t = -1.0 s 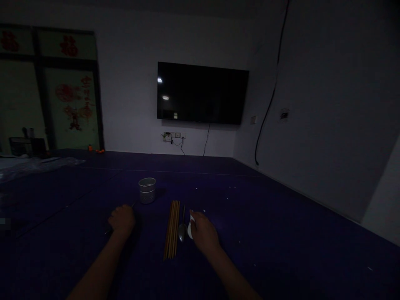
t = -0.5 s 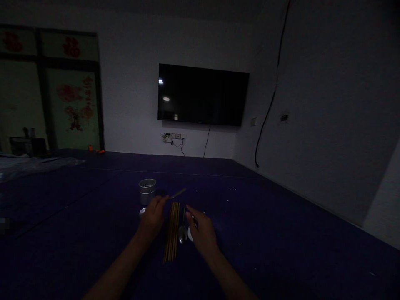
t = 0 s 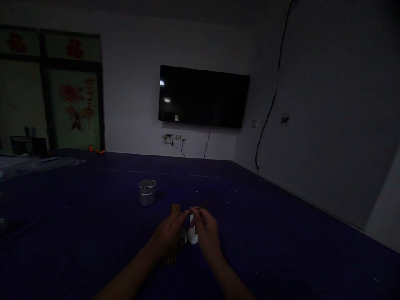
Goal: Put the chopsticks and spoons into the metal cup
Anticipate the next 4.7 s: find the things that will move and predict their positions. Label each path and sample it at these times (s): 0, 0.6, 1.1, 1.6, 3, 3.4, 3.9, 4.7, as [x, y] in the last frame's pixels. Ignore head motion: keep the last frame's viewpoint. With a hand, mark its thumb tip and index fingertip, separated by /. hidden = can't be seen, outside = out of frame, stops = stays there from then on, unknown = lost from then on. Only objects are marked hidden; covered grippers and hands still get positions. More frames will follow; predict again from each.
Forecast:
metal spoon: [191, 212] [197, 204] [206, 217] [202, 228] [201, 231] [200, 232] hidden hidden
left hand: [181, 225]/[189, 212] [187, 230]/[187, 217] [183, 225]/[185, 217] [182, 226]/[185, 222] [183, 229]/[184, 225] [183, 229]/[184, 224] stops
right hand: [194, 209]/[189, 217] [189, 214]/[188, 208] [203, 221]/[201, 226] [206, 230]/[202, 234] [201, 235]/[199, 235] [197, 235]/[194, 227] [192, 237]/[191, 225] [192, 238]/[191, 226]

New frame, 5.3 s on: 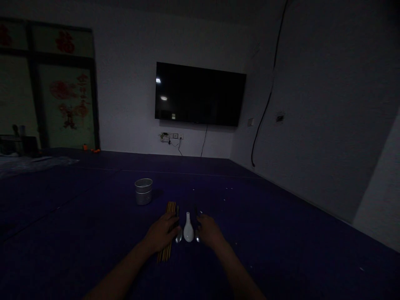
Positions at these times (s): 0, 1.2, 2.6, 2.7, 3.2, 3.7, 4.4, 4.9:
left hand: [180, 228]/[180, 219] [180, 228]/[180, 219] [176, 225]/[179, 219] [174, 225]/[179, 219] [173, 226]/[179, 219] [169, 214]/[174, 208] [146, 202]/[144, 187] [143, 204]/[147, 187]

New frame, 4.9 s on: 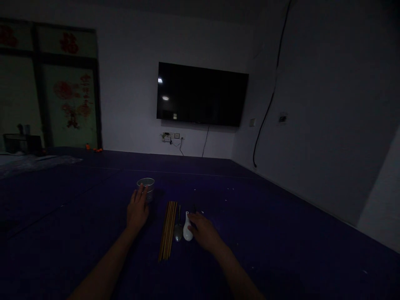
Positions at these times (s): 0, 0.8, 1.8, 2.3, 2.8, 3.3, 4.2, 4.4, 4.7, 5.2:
metal cup: [146, 190] [145, 192] [191, 210] [218, 201] [216, 205] stops
left hand: [144, 203]/[148, 187] [145, 198]/[148, 197] [181, 229]/[189, 221] [172, 213]/[168, 223] [168, 213]/[163, 224] [166, 214]/[162, 224] [171, 218]/[176, 217] [172, 219]/[177, 215] [173, 220]/[177, 215] [173, 222]/[178, 217]
right hand: [190, 228]/[185, 216] [190, 224]/[186, 213] [191, 216]/[197, 196] [208, 204]/[222, 200] [208, 209]/[219, 204] [208, 210]/[218, 205] [206, 211]/[226, 199] [208, 209]/[234, 196] [204, 215]/[193, 201] [186, 232]/[174, 224]

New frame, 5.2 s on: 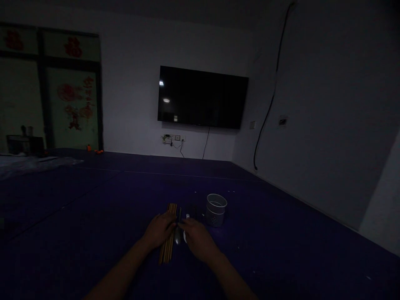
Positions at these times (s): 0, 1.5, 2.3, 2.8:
right hand: [188, 235]/[175, 227] [198, 232]/[189, 224] stops

